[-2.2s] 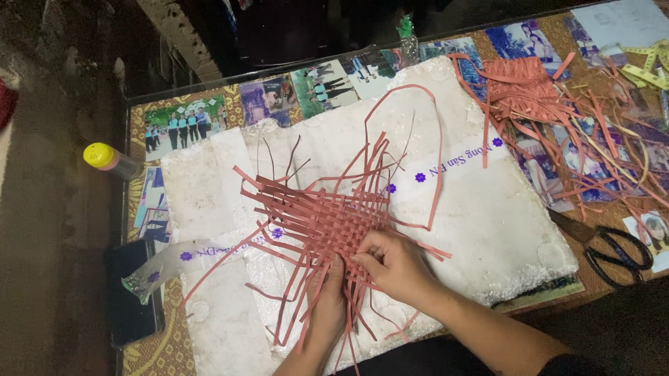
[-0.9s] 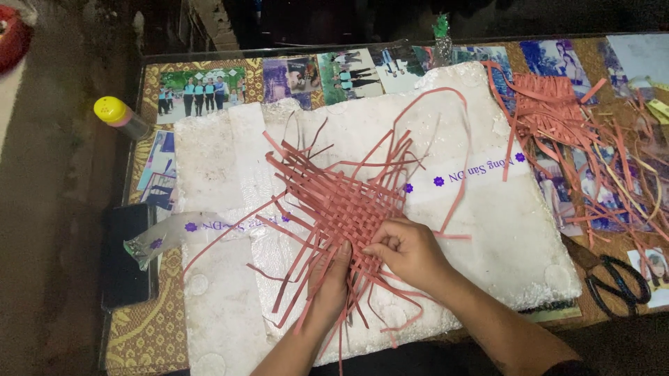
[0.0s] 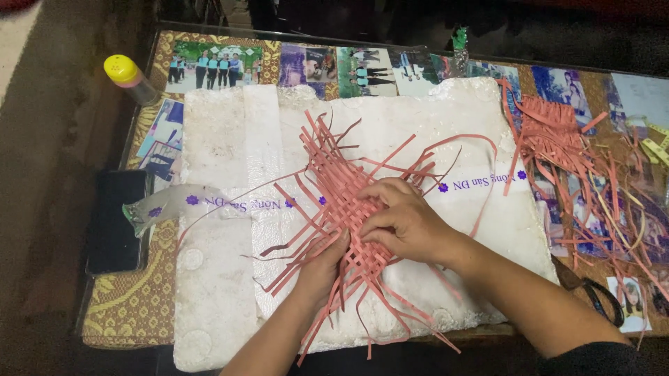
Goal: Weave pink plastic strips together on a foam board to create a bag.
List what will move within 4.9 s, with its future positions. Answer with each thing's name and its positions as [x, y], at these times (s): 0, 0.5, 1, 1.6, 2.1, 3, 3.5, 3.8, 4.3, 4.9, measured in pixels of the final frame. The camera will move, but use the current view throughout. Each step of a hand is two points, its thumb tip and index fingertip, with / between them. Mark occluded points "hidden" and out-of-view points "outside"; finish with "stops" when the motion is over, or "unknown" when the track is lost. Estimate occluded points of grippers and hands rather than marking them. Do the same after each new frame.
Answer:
left hand: [348, 231]/[361, 225] [365, 240]/[369, 229] [387, 238]/[370, 228] [380, 239]/[384, 224] [382, 243]/[390, 230] [357, 228]/[370, 215] [355, 226]/[360, 213] [375, 239]/[394, 233] [366, 237]/[381, 229] [349, 238]/[362, 229]
right hand: [363, 236]/[361, 235] [361, 235]/[362, 233] [358, 228]/[363, 225] [387, 246]/[384, 241] [388, 237]/[389, 250] [383, 251]/[381, 257] [392, 271]/[384, 263] [404, 270]/[402, 275] [426, 275]/[413, 269] [416, 269]/[408, 269]

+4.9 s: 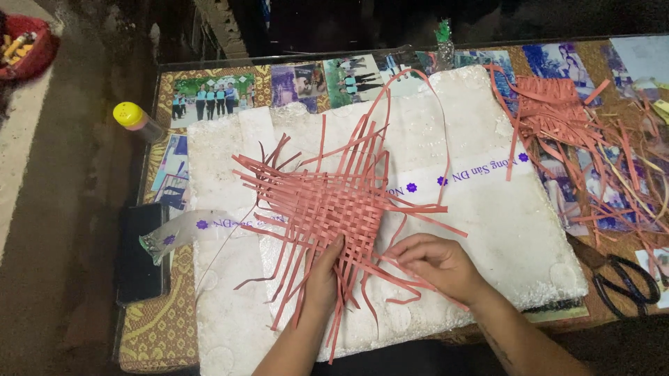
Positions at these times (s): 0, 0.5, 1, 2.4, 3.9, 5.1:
partly woven pink plastic strip bag: [332, 212] [338, 210] [347, 207] [350, 215] [357, 212] [355, 208]
left hand: [339, 239]/[353, 229] [346, 233]/[356, 220] [357, 232]/[365, 220] [363, 242]/[368, 229] [368, 242]/[376, 238] [363, 236]/[366, 223]
right hand: [406, 261]/[397, 262] [401, 269]/[395, 266] [380, 251]/[389, 265] stops

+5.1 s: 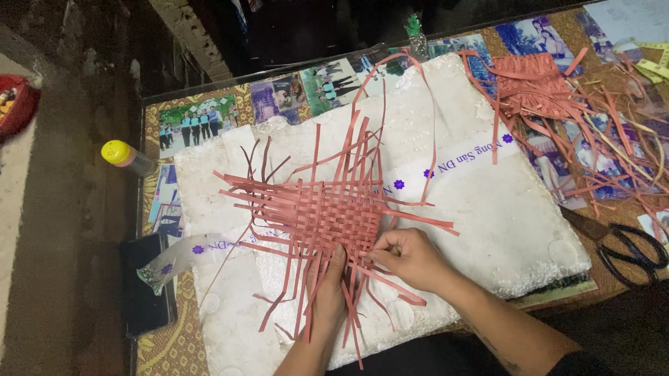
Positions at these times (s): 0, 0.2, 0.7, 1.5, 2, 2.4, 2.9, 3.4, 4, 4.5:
partly woven pink plastic strip bag: [332, 217] [335, 218] [329, 216] [332, 217] [330, 218] [325, 218] [317, 221] [317, 225] stops
left hand: [340, 245]/[344, 231] [342, 246]/[351, 234] [332, 242]/[336, 227] [338, 245]/[342, 231] [332, 253]/[337, 251] [346, 265]/[350, 254] [355, 264]/[352, 243] [362, 269]/[352, 255] [365, 272]/[365, 264] [360, 263]/[362, 261]
right hand: [368, 253]/[377, 264] [366, 253]/[378, 264] [380, 261]/[376, 258] [367, 260]/[378, 270] [345, 253]/[331, 239] [340, 251]/[337, 254] [336, 256]/[335, 259] [315, 249]/[315, 253] [306, 244]/[308, 246] [369, 265]/[367, 258]

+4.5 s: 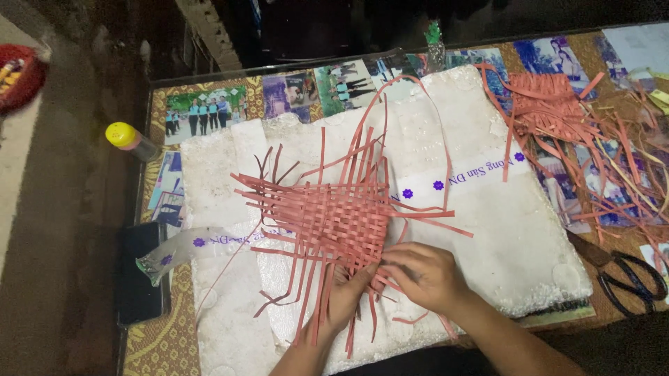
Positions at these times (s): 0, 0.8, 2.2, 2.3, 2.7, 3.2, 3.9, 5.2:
partly woven pink plastic strip bag: [340, 221] [348, 221] [345, 208] [347, 207] [350, 205] [351, 205] [353, 207] [353, 212]
left hand: [377, 262]/[379, 260] [384, 260]/[385, 244] [349, 253]/[362, 253] [350, 251]/[363, 251] [352, 244]/[360, 231] [350, 241]/[360, 221] [361, 244]/[370, 253] [359, 248]/[373, 246]
right hand: [386, 265]/[385, 258] [393, 257]/[389, 253] [369, 239]/[366, 243] [370, 237]/[365, 240] [368, 237]/[366, 244] [372, 234]/[371, 241] [373, 236]/[371, 243] [370, 246]/[380, 256]

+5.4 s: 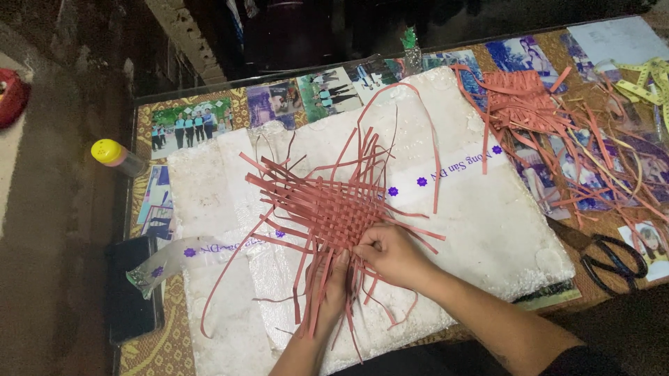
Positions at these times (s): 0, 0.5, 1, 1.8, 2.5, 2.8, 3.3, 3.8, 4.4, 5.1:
left hand: [344, 250]/[356, 238] [342, 248]/[348, 237] [332, 243]/[352, 226] [338, 242]/[353, 229] [334, 245]/[349, 235] [334, 247]/[346, 231] [340, 253]/[348, 242] [342, 258]/[351, 258] [348, 259]/[349, 238] [347, 255]/[358, 243]
right hand: [355, 246]/[363, 257] [358, 249]/[358, 253] [358, 253]/[361, 260] [362, 255]/[358, 252] [354, 256]/[357, 256] [339, 241]/[333, 238] [342, 240]/[339, 245] [338, 240]/[341, 247] [321, 238]/[325, 241] [346, 244]/[334, 231]

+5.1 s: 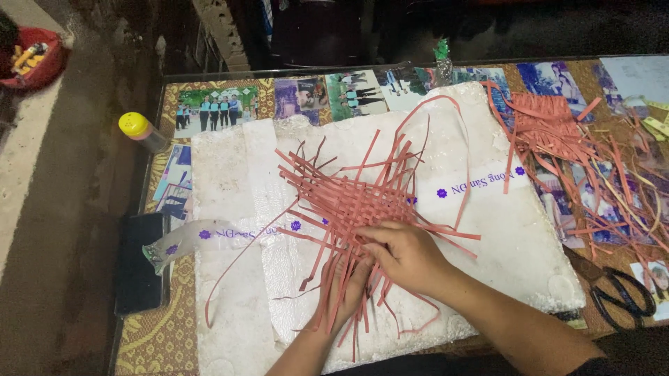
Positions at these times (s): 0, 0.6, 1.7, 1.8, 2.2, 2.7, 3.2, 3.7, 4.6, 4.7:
left hand: [370, 255]/[381, 244] [354, 241]/[366, 225] [352, 247]/[375, 238] [352, 247]/[376, 237] [352, 248]/[370, 233] [348, 247]/[362, 234] [348, 247]/[363, 232] [351, 244]/[366, 227] [343, 244]/[360, 227] [344, 243]/[361, 227]
right hand: [367, 244]/[356, 230] [368, 242]/[360, 241] [364, 246]/[367, 254] [363, 247]/[367, 255] [357, 244]/[369, 259] [361, 246]/[365, 249] [365, 249]/[368, 256] [365, 246]/[367, 254] stops

